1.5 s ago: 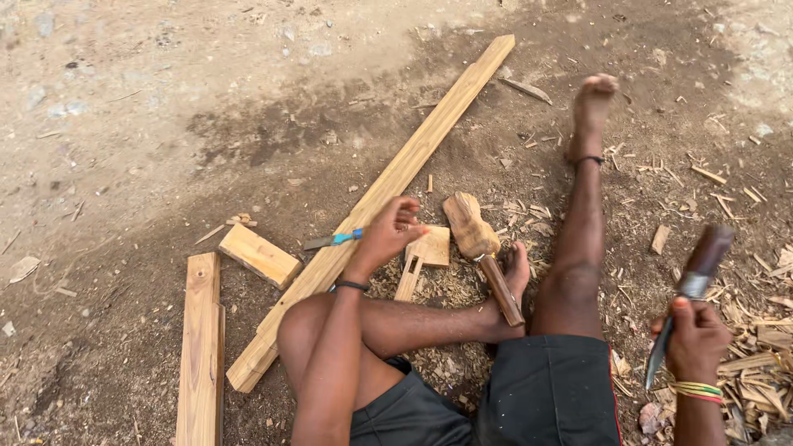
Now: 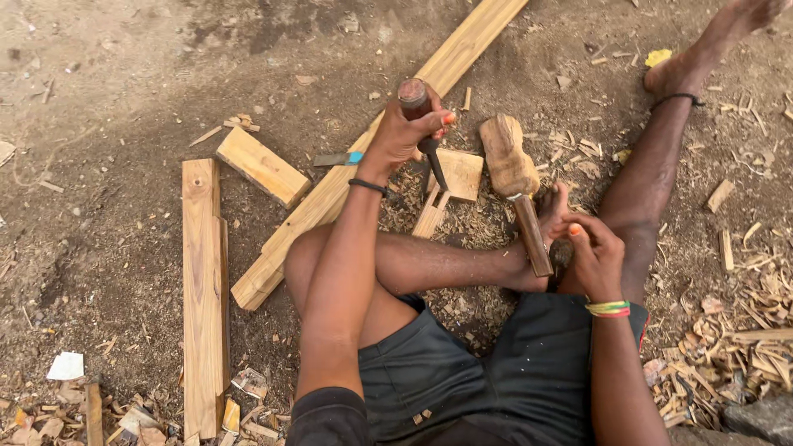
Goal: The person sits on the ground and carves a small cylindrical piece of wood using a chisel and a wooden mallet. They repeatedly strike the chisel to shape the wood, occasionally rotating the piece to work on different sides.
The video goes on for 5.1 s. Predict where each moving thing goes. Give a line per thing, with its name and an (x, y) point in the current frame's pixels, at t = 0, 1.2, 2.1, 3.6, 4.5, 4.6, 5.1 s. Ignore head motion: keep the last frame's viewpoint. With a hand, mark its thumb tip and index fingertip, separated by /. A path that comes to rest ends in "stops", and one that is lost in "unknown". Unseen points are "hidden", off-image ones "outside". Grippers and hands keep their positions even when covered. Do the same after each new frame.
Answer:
chisel with dark brown handle: (423, 126) (479, 162) (488, 172) (467, 161) (449, 145) (482, 166) (434, 133)
left hand: (453, 120)/(439, 117) (503, 182)/(499, 162) (507, 187)/(501, 164) (484, 177)/(486, 148) (494, 155)/(485, 144) (502, 174)/(502, 156) (479, 140)/(471, 130)
right hand: (573, 226)/(565, 219) (438, 90)/(433, 95) (569, 101)/(521, 108) (566, 156)/(541, 157) (542, 188)/(539, 177) (540, 191)/(536, 181) (534, 194)/(538, 182)

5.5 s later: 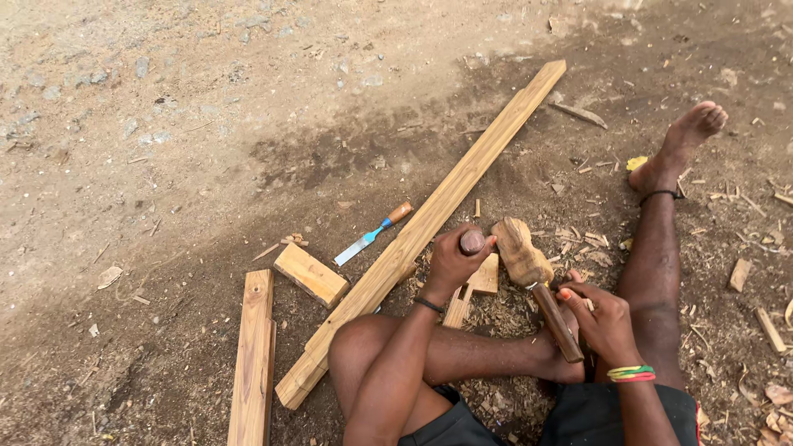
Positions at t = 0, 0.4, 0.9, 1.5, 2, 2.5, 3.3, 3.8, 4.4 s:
chisel with dark brown handle: (470, 244) (462, 244) (468, 247) (466, 241) (462, 246) (424, 227) (450, 250) (449, 259) (466, 262)
left hand: (498, 243)/(485, 239) (485, 239)/(478, 241) (479, 232)/(475, 226) (491, 249)/(479, 244) (487, 254)/(474, 252) (451, 227)/(442, 230) (472, 242)/(464, 244) (475, 258)/(462, 257) (491, 278)/(479, 267)
right hand: (567, 294)/(567, 282) (568, 296)/(569, 287) (580, 292)/(579, 284) (578, 304)/(579, 293) (587, 308)/(589, 298) (595, 306)/(597, 299) (614, 312)/(606, 314) (626, 293)/(618, 302) (511, 195)/(508, 180)

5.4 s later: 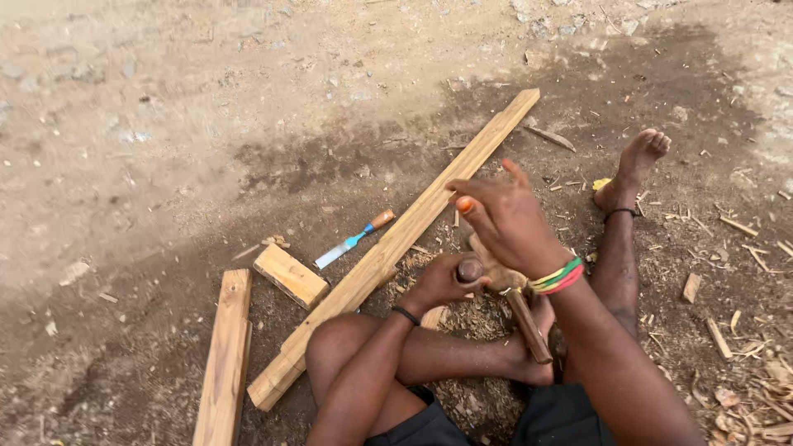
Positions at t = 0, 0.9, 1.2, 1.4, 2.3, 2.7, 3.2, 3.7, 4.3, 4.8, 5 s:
chisel with dark brown handle: (467, 271) (464, 259) (463, 255) (462, 251) (480, 257) (476, 260) (471, 265) (492, 258) (623, 274) stops
narrow wood piece with mortise slot: (434, 317) (434, 317) (434, 317) (434, 317) (434, 317) (434, 317) (434, 317) (434, 317) (456, 319) (464, 327) (464, 327)
left hand: (484, 285)/(480, 267) (488, 292)/(483, 271) (485, 289)/(480, 259) (480, 268)/(475, 258) (494, 274)/(490, 254) (495, 275)/(492, 258) (491, 267)/(483, 259) (462, 268)/(437, 239) (461, 298)/(458, 282) (439, 254)/(423, 235) (379, 239)/(369, 225)
right hand: (457, 201)/(450, 184) (416, 254)/(424, 251) (417, 245)/(427, 239) (449, 212)/(442, 210) (446, 217)/(444, 215) (441, 240)/(437, 236) (480, 300)/(498, 262) (504, 303)/(509, 301) (639, 312)/(646, 310) (693, 309)/(697, 312) (591, 299)/(602, 274)

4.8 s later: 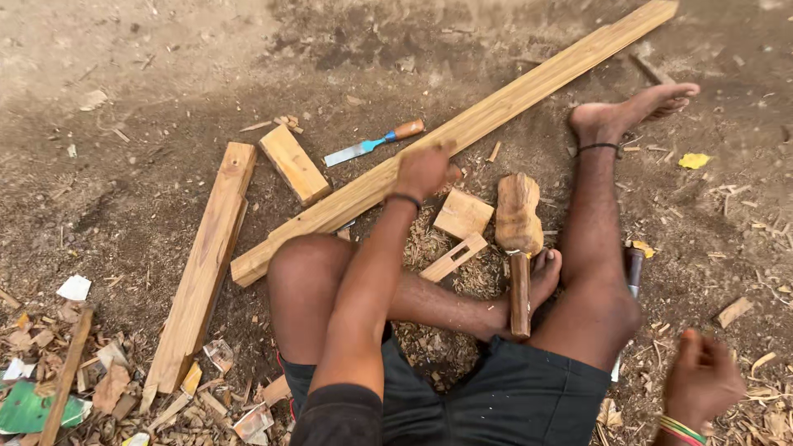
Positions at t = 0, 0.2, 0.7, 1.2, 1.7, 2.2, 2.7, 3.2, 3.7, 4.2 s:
blue chisel with light wooden handle: (374, 144) (374, 144) (372, 129) (441, 108) (449, 136) (481, 187) (461, 180) (467, 200) (442, 175) (437, 169)
wooden mallet: (519, 237) (519, 237) (519, 237) (519, 237) (519, 237) (519, 237) (519, 237) (519, 237) (519, 237) (536, 241)
narrow wood piece with mortise slot: (454, 258) (454, 258) (455, 279) (451, 277) (293, 382) stops
left hand: (460, 173)/(451, 146) (403, 132)/(398, 112) (403, 145)/(405, 142) (415, 153)/(413, 122) (477, 187)/(466, 178) (504, 207)/(497, 196) (484, 201)/(481, 197) (494, 199)/(481, 192) (482, 209)/(474, 204) (487, 202)/(477, 199)
right hand: (697, 333)/(699, 338) (595, 284)/(623, 265) (491, 269)/(473, 256) (481, 256)/(458, 247) (518, 228)/(528, 204) (489, 255)/(497, 244) (484, 248)/(485, 248) (493, 262)/(480, 259) (507, 239)/(504, 227) (518, 282)/(554, 280)

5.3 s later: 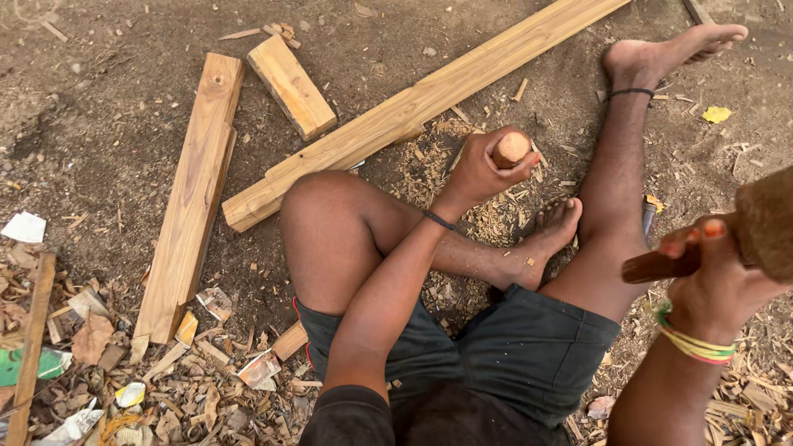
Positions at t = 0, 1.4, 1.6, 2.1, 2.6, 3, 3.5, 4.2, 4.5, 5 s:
blue chisel with light wooden handle: (509, 152) (493, 141) (496, 144) (516, 145) (528, 158) (539, 170) (531, 169) (528, 182) (522, 171) (512, 154)
wooden mallet: (762, 229) (749, 221) (734, 225) (724, 148) outside (707, 176) (688, 188) outside (622, 214) (609, 200)
left hand: (540, 159)/(525, 155) (522, 155)/(515, 149) (529, 158)/(518, 154) (546, 160)/(539, 153) (559, 176)/(550, 164) (564, 191)/(557, 171) (558, 193)/(551, 167) (558, 194)/(546, 183) (558, 187)/(551, 162) (537, 186)/(534, 162)
right hand: (712, 226)/(721, 222) (738, 26)/(734, 30) (721, 2)/(743, 26) (686, 54)/(773, 17) (671, 202)/(728, 142) (662, 218)/(727, 155) (668, 224)/(723, 179) (691, 237)/outside (641, 246)/(675, 185) (630, 234)/(671, 174)

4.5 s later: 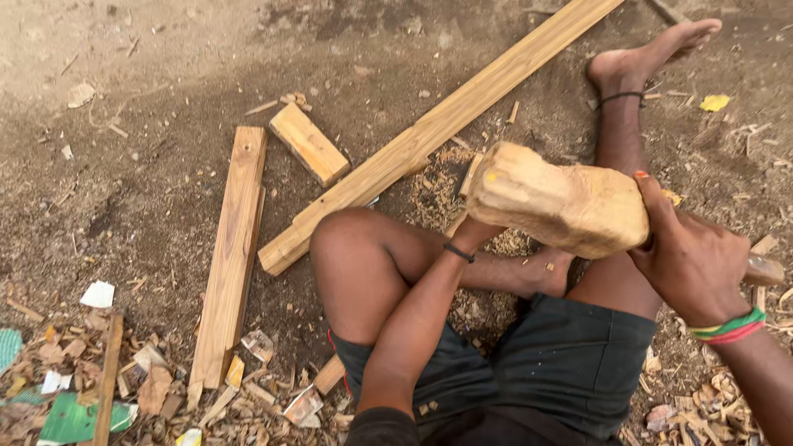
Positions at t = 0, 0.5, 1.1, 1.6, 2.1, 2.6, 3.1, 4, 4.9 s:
blue chisel with light wooden handle: (511, 187) (501, 173) (491, 159) (460, 133) (498, 164) (480, 162) (554, 178) (463, 152) hidden
wooden mallet: (603, 213) (592, 202) (592, 232) (551, 195) stops
narrow wood piece with mortise slot: (455, 225) (455, 225) (455, 225) (455, 225) (455, 225) (455, 225) (466, 207) (313, 301) (313, 301)
left hand: (544, 196)/(535, 176) (530, 202)/(523, 180) (514, 160)/(503, 159) (482, 127)/(474, 126) (505, 135)/(495, 132) (500, 139)/(490, 138) (555, 163)/(545, 148) (490, 146)/(479, 153) (529, 157)/(517, 136)
right hand: (626, 241)/(643, 180) (616, 231)/(637, 172) (585, 263)/(619, 220) (569, 176)/(591, 151) (515, 203)/(512, 182) (504, 206)/(498, 200) (522, 218)/(529, 198) (499, 192)/(499, 193) (470, 119)/(490, 123)

